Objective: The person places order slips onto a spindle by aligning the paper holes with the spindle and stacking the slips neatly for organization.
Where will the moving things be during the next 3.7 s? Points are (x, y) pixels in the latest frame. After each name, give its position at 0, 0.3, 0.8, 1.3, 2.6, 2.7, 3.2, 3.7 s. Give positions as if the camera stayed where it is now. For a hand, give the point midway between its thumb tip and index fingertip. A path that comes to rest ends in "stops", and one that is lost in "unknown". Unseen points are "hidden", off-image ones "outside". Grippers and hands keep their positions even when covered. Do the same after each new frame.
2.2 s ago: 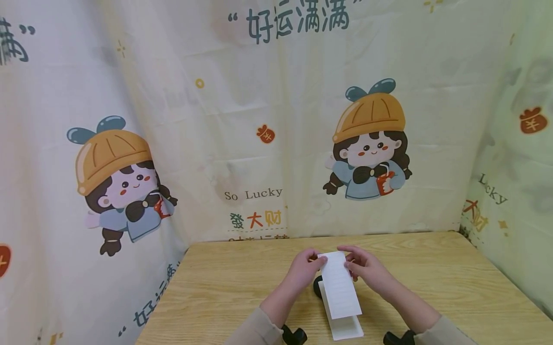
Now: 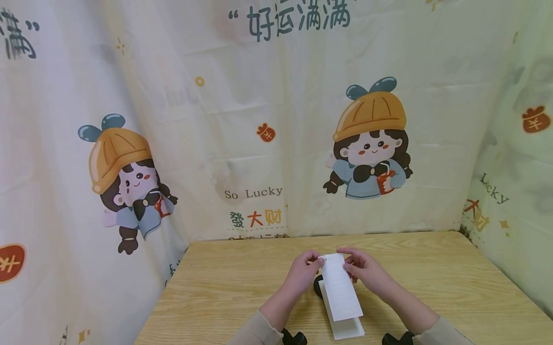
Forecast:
white paper order slip: (340, 287) (340, 290) (339, 292) (339, 293) (340, 301) (340, 302) (341, 306) (341, 308)
left hand: (325, 263) (325, 266) (325, 269) (324, 269) (322, 280) (322, 280) (321, 284) (321, 287)
right hand: (341, 260) (341, 263) (340, 266) (340, 267) (340, 276) (340, 277) (341, 281) (341, 285)

